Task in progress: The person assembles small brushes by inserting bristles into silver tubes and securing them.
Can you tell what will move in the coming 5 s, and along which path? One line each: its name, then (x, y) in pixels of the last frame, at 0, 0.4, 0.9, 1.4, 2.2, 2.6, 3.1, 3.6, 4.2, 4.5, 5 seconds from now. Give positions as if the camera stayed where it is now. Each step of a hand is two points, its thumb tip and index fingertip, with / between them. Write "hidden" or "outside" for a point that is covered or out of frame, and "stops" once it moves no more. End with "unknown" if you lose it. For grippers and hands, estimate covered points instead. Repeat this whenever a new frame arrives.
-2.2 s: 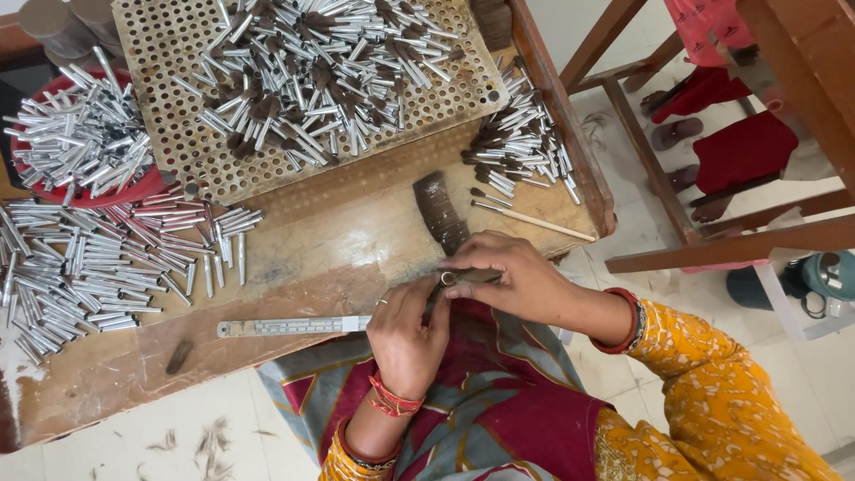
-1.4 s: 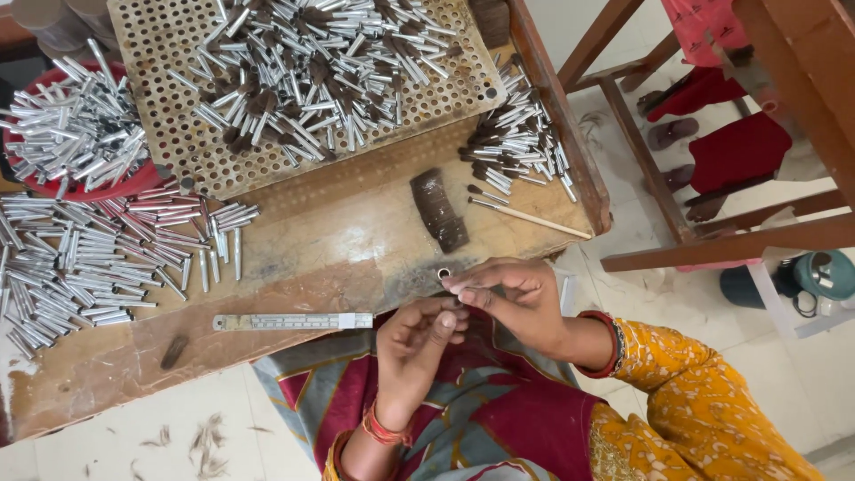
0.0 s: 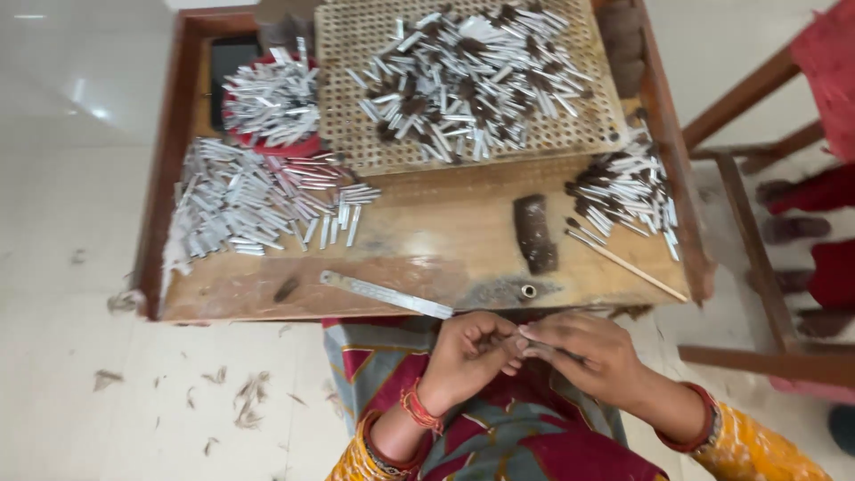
silver tube: hidden hidden hidden (507, 320) (523, 336) (518, 331) (517, 329) (514, 325) (520, 327) (515, 325) (516, 320)
tuft of brown bristles: (526, 343) (519, 337) (519, 323) (529, 323) (535, 336) (528, 330) (529, 329) (536, 331) (534, 331) stops
left hand: (515, 338)/(516, 335) (475, 323)/(479, 318) (309, 224)/(304, 223) (493, 317)/(495, 308) (512, 328)/(512, 324) (506, 324)/(505, 320) (505, 327)/(503, 318) (501, 326)/(496, 312) (505, 328)/(502, 320) (504, 327)/(502, 320) (514, 332)/(514, 314)
right hand: (538, 356)/(528, 332) (538, 342)/(528, 328) (554, 330)/(534, 313) (548, 334)/(546, 325) (543, 340)/(545, 326) (538, 337)/(536, 323) (536, 341)/(531, 317) (543, 348)/(543, 302) (543, 343)/(538, 317) (523, 358)/(530, 314) (536, 330)/(541, 314)

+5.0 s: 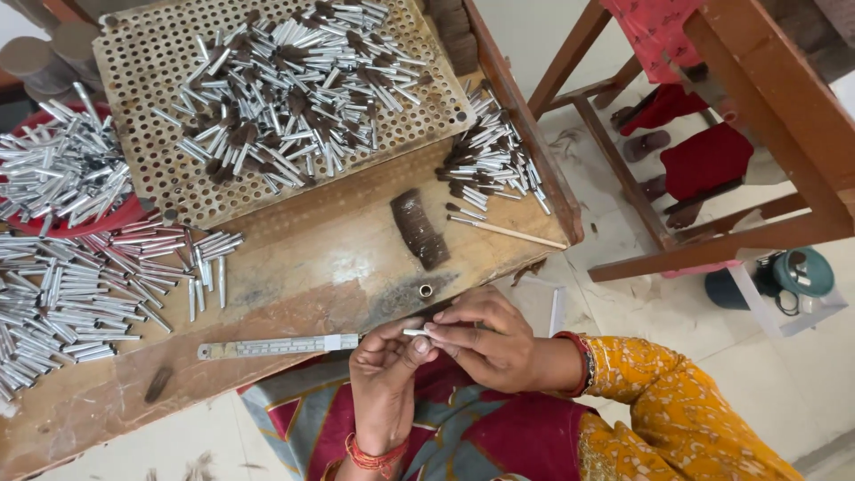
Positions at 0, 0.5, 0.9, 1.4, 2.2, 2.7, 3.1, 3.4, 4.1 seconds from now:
thin wooden stick: (509, 232) (503, 236) (464, 320) (457, 322) (507, 237) stops
silver tube: (417, 333) (363, 310) (380, 312) (395, 316) (420, 321) (429, 328) (429, 331) (416, 339) (380, 342)
tuft of brown bristles: (432, 334) hidden hidden hidden hidden hidden hidden hidden (365, 344)
left hand: (422, 341)/(417, 323) (365, 318)/(360, 306) (380, 318)/(376, 308) (400, 325)/(387, 319) (429, 340)/(425, 327) (437, 348)/(433, 335) (437, 348)/(431, 338) (426, 355)/(404, 338) (339, 359)/(320, 350)
right hand: (436, 340)/(433, 325) (496, 245)/(487, 224) (468, 324)/(440, 313) (472, 325)/(442, 315) (437, 325)/(431, 310) (433, 327)/(439, 320) (433, 327)/(440, 323) (426, 347)/(427, 332) (396, 349)/(381, 338)

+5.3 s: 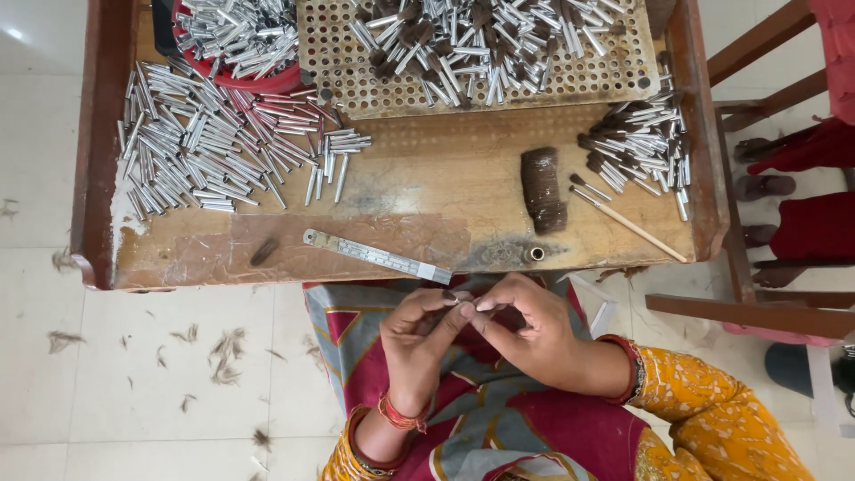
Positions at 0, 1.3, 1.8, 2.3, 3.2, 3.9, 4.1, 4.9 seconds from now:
silver tube: (474, 305) (479, 311) (464, 310) (465, 286) (536, 234) hidden hidden hidden
tuft of brown bristles: (460, 297) (473, 317) (452, 305) (448, 283) (516, 225) hidden hidden hidden
left hand: (464, 314)/(457, 301) (486, 329)/(481, 318) (456, 319)/(452, 309) (409, 276)/(395, 253) (431, 265)/(422, 239) (548, 214)/(560, 180) (558, 223)/(571, 155) (546, 245)/(559, 156)
right hand: (473, 314)/(487, 304) (485, 308)/(487, 308) (474, 327)/(470, 306) (474, 302)/(467, 286) (539, 256)/(538, 236) (587, 259)/(569, 237) (588, 266)/(572, 244) (569, 266)/(564, 250)

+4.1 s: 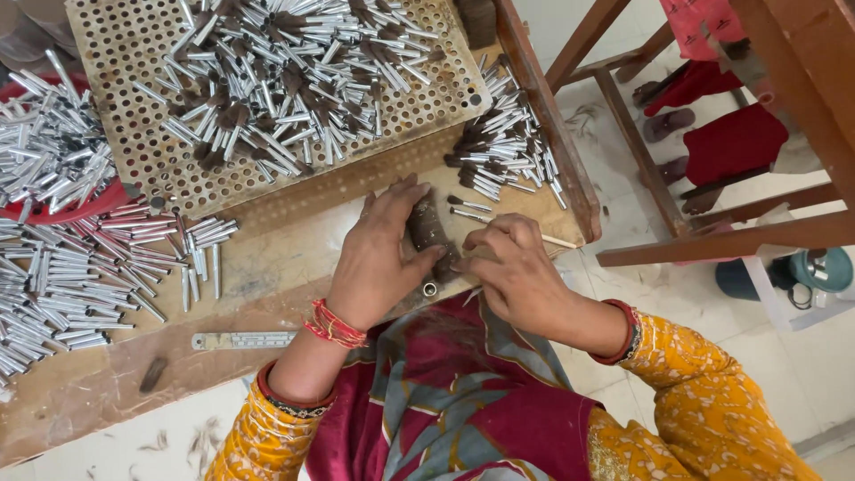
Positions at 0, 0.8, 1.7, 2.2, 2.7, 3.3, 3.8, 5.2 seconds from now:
tuft of brown bristles: hidden (454, 266) (453, 286) (447, 321) (443, 326) (447, 281) (437, 286) (430, 287)
left hand: (437, 252)/(422, 185) (442, 269)/(422, 182) (369, 304)/(356, 286) (440, 328)/(440, 324) (443, 330)/(447, 330) (428, 298)/(421, 279) (431, 300)/(428, 285) (201, 278)/(197, 275)
right hand: (485, 280)/(460, 266) (467, 285)/(456, 272) (480, 308)/(458, 283) (477, 338)/(460, 315) (462, 336)/(451, 324) (462, 283)/(456, 281) (452, 300)/(440, 282) (445, 294)/(434, 274)

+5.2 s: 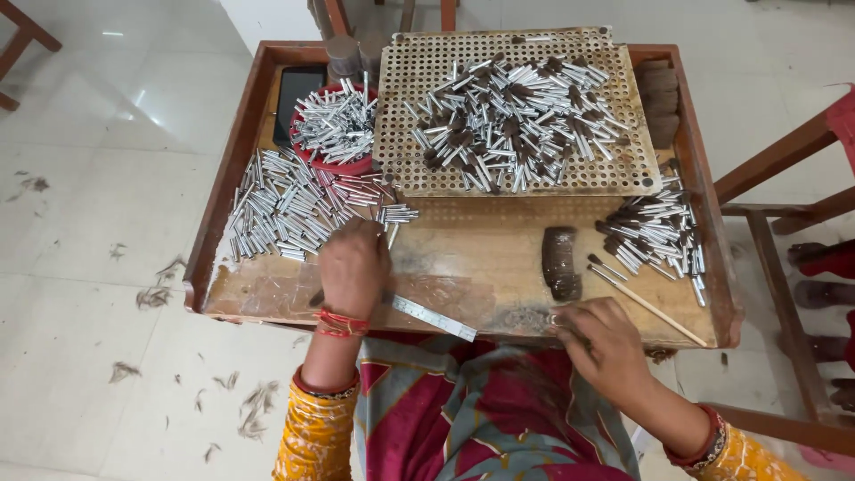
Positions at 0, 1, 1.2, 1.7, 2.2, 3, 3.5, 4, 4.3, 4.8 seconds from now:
tuft of brown bristles: (550, 319) (558, 311) (556, 310) (558, 312) (554, 314) (549, 312) (554, 336) (549, 354) (560, 352) (548, 365)
left hand: (381, 237)/(380, 234) (415, 249)/(412, 241) (427, 253)/(421, 238) (558, 326)/(544, 301) (562, 325)/(547, 302) (548, 327)/(543, 311) (544, 347)/(546, 337) (542, 355)/(550, 357) (536, 354)/(540, 355) (539, 367)/(538, 365)
right hand: (561, 331)/(559, 309) (554, 322)/(556, 301) (553, 322)/(554, 302) (560, 330)/(557, 306) (563, 332)/(556, 307) (555, 323)/(552, 307) (569, 338)/(564, 330) (565, 356)/(558, 347) (588, 354)/(580, 345) (561, 379)/(551, 353)

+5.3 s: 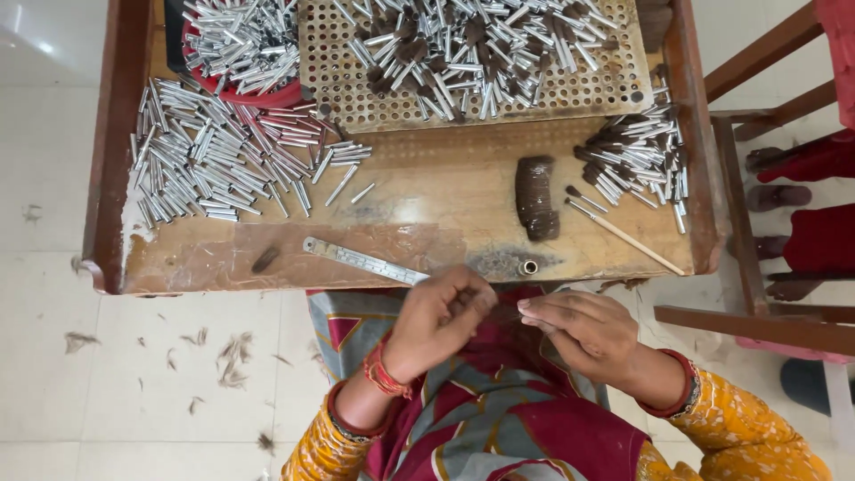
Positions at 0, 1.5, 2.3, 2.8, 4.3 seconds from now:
silver tube: (362, 192) (513, 317) (509, 309) (508, 310) (501, 301)
left hand: (489, 300)/(487, 297) (507, 303)/(507, 302) (498, 302)/(495, 295) (496, 305)/(491, 296) (498, 300)/(496, 290)
right hand: (535, 319)/(528, 305) (542, 322)/(540, 305) (531, 323)/(524, 297) (531, 325)/(524, 297) (523, 315)/(531, 286)

